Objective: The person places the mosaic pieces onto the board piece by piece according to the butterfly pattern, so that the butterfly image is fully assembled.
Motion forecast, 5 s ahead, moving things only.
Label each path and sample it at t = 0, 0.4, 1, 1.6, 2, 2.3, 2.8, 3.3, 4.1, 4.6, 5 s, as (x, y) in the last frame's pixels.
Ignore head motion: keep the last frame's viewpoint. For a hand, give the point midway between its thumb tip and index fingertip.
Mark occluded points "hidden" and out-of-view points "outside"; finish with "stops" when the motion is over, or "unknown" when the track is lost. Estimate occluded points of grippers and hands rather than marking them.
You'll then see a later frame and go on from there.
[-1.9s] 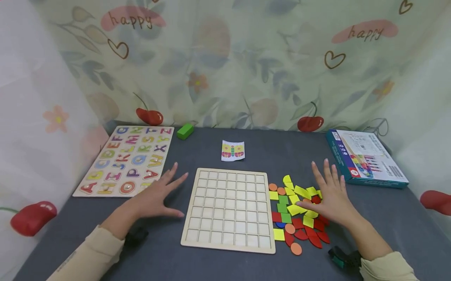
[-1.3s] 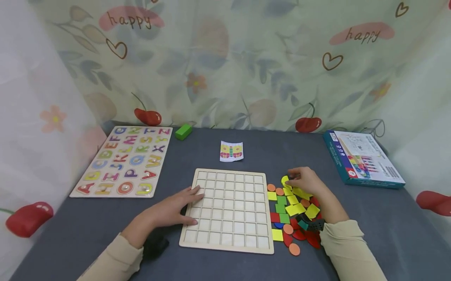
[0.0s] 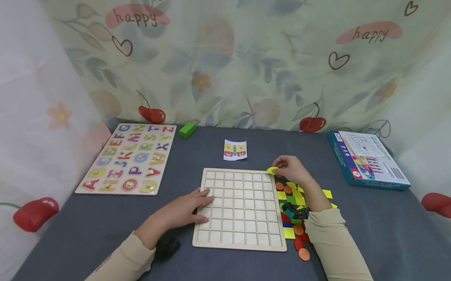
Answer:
yellow quarter-circle tile: (272, 170) (229, 175) (209, 183) stops
yellow square tile: (302, 190) (302, 190) (302, 190) (302, 190) (302, 190) (302, 190) (302, 190) (302, 190) (302, 188) (304, 184) (288, 178)
right hand: (271, 168) (229, 172) (210, 179) (211, 180) (211, 179) (220, 179) (261, 181) (292, 179) (302, 186) (304, 181) (288, 174)

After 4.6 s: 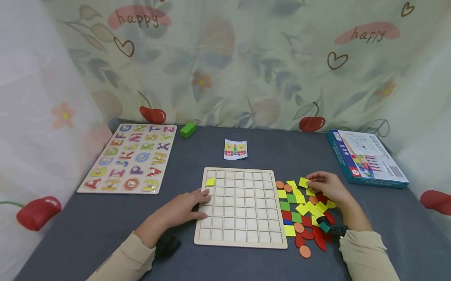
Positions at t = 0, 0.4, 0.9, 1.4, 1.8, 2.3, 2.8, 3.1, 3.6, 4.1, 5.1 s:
yellow square tile: (304, 183) (289, 177) (259, 169) (230, 172) (221, 179) stops
right hand: (304, 179) (289, 173) (260, 165) (232, 169) (223, 176) (221, 178) (233, 173) (256, 172) (294, 176) (306, 187) (301, 182)

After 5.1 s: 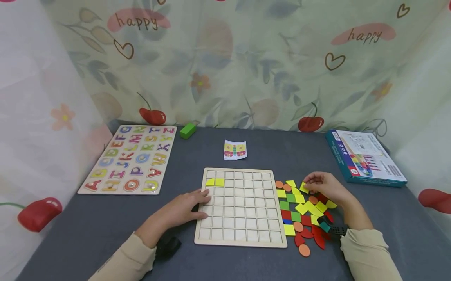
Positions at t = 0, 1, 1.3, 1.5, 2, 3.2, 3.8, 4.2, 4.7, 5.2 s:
yellow quarter-circle tile: (304, 188) (255, 172) (240, 176) (232, 180) (229, 183) stops
orange round tile: (279, 185) (279, 185) (279, 185) (279, 185) (279, 185) (279, 185) (279, 185) (279, 182) (269, 180) (248, 181)
right hand: (300, 182) (253, 168) (240, 171) (232, 175) (228, 179) (271, 177) (276, 181) (278, 179) (268, 176) (248, 177)

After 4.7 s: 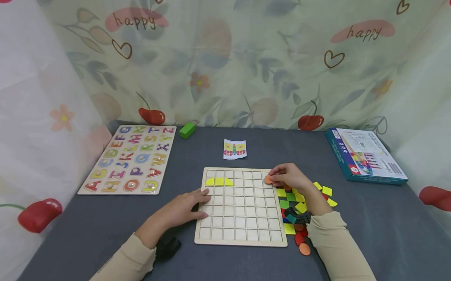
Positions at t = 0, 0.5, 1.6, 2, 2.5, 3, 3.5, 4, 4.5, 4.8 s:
orange round tile: (268, 180) (248, 180) (238, 182) stops
yellow quarter-circle tile: (291, 182) (291, 182) (291, 182) (291, 182) (291, 182) (291, 182) (290, 180) (291, 180) (276, 171) (266, 171)
right hand: (268, 175) (248, 176) (239, 177) (253, 174) (275, 171) (288, 173) (288, 180) (287, 175) (274, 168) (264, 168)

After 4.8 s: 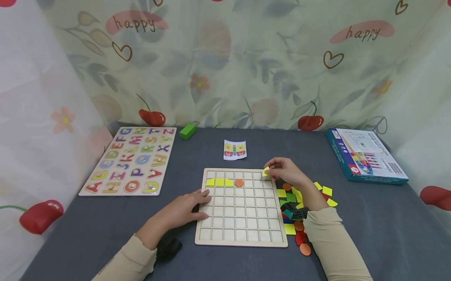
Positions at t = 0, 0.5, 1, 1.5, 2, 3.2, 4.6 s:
yellow quarter-circle tile: (266, 172) (251, 177) (249, 183) stops
yellow square tile: (318, 186) (318, 186) (318, 186) (318, 186) hidden (316, 186) (281, 176)
right hand: (264, 169) (250, 175) (248, 180) (249, 180) (272, 173) (313, 183) (280, 171)

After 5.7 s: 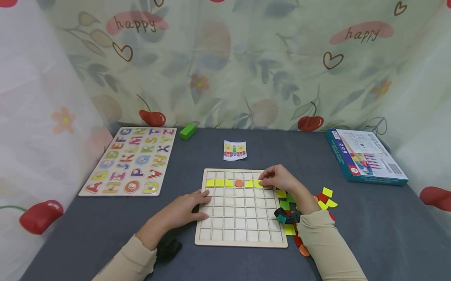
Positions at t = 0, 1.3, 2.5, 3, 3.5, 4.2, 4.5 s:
yellow quarter-circle tile: hidden (295, 190) (283, 182) (269, 183) stops
right hand: (258, 180) (291, 186) (280, 180) (266, 180) (266, 181) (279, 188) (280, 190)

